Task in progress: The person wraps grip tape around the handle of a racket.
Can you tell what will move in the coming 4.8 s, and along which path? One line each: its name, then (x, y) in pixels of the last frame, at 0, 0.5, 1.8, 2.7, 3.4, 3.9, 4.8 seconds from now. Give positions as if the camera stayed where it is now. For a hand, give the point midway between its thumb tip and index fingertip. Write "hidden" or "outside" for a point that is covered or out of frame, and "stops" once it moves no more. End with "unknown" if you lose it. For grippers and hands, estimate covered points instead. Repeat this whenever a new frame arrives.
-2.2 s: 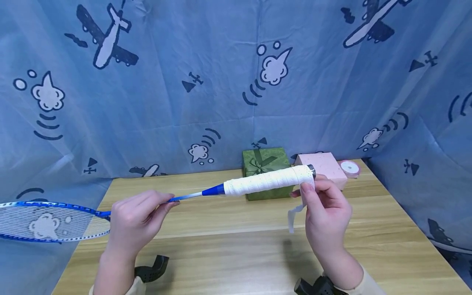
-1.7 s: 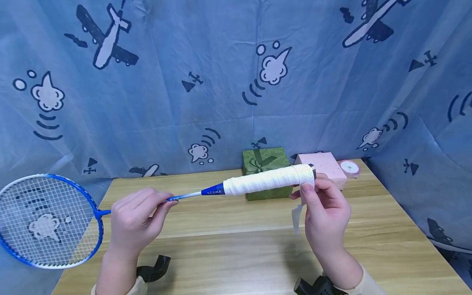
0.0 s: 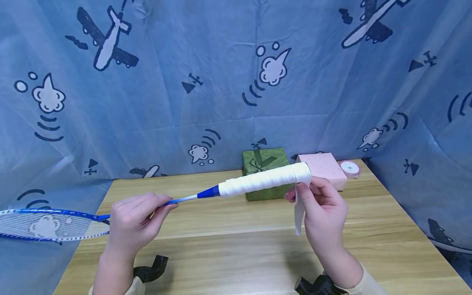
left hand: (182, 205) (179, 195) (180, 206) (187, 207) (190, 209) (183, 200) (180, 204)

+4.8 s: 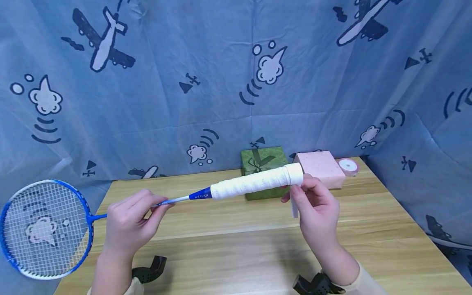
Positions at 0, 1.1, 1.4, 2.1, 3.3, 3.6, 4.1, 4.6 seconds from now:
blue and white badminton racket: (159, 204) (159, 206) (159, 207) (159, 207) (163, 211) (161, 210) (164, 212) (165, 215)
left hand: (178, 204) (178, 208) (177, 210) (180, 207) (185, 211) (186, 210) (187, 213) (189, 218)
right hand: (299, 187) (297, 187) (298, 188) (296, 186) (296, 184) (294, 184) (300, 185) (302, 171)

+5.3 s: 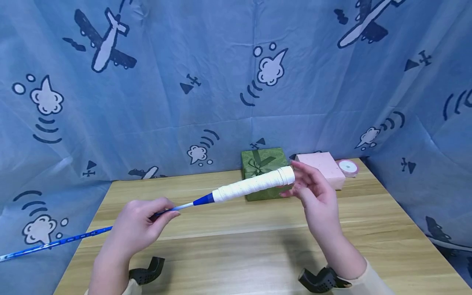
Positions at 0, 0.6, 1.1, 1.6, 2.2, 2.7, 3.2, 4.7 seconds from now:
blue and white badminton racket: (162, 212) (174, 215) (171, 214) (169, 213) (166, 212) (166, 212) (173, 217) (188, 226)
white grip tape: (257, 184) (261, 199) (262, 197) (261, 193) (259, 192) (259, 193) (269, 204) (294, 231)
left hand: (186, 215) (197, 218) (195, 216) (193, 216) (190, 215) (190, 215) (196, 221) (214, 232)
right hand: (303, 172) (282, 187) (284, 190) (286, 186) (286, 189) (289, 188) (293, 183) (304, 175)

